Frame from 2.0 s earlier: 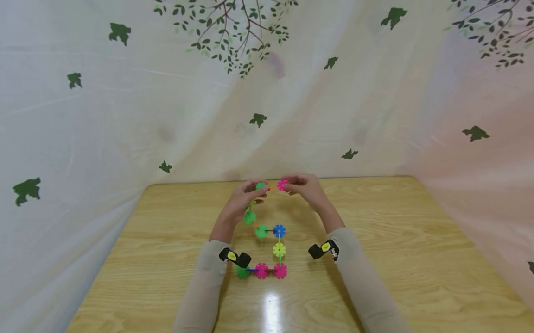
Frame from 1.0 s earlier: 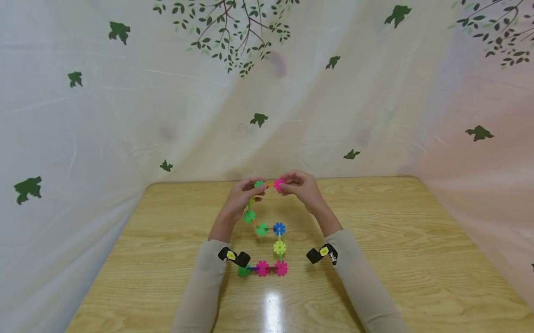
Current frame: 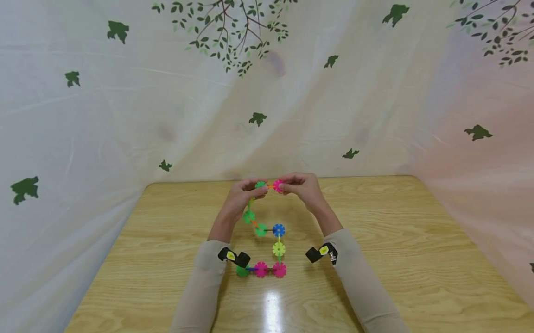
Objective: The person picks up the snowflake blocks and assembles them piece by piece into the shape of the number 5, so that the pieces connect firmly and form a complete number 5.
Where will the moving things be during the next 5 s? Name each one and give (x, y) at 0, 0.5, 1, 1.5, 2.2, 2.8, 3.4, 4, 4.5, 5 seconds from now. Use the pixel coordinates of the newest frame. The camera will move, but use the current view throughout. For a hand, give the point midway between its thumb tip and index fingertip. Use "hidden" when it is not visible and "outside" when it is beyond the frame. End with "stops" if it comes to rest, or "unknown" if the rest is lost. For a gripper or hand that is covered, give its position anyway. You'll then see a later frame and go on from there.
multicolored snowflake block assembly: (261, 230) (261, 231) (263, 231) (262, 230) (265, 228) (274, 216) (277, 213) (275, 207) (275, 207) (276, 216)
pink snowflake block: (279, 186) (279, 186) (279, 186) (278, 186) (284, 184) (295, 175) (297, 173) (314, 183) (319, 206) (319, 227)
left hand: (268, 185) (268, 185) (269, 185) (268, 185) (267, 186) (258, 216) (257, 243) (246, 214) (244, 198) (250, 196)
right hand: (280, 183) (281, 183) (280, 182) (280, 184) (285, 181) (297, 171) (299, 170) (314, 180) (321, 205) (323, 226)

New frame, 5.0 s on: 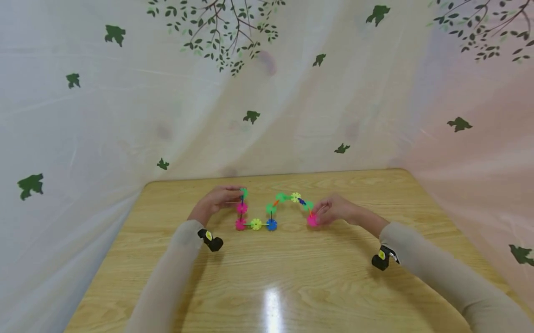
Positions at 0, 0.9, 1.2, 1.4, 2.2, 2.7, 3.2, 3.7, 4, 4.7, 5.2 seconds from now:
pink snowflake block: (312, 219) (311, 228) (311, 229) (311, 229) (310, 229) (312, 229) (311, 231) (313, 233) (312, 235) (301, 242) (288, 249)
left hand: (246, 192) (247, 195) (248, 194) (248, 195) (238, 208) (241, 215) (242, 216) (244, 214) (245, 211) (245, 198) (247, 191)
right hand: (316, 218) (316, 226) (315, 227) (315, 227) (312, 200) (303, 201) (301, 204) (304, 205) (306, 205) (306, 212) (303, 220)

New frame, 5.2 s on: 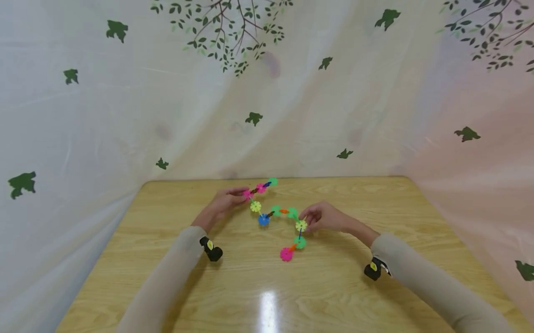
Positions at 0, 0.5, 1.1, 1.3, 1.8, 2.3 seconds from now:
pink snowflake block: (287, 254) (279, 258) (270, 261) (269, 260) (265, 259) hidden
right hand: (303, 226) (302, 234) (299, 243) stops

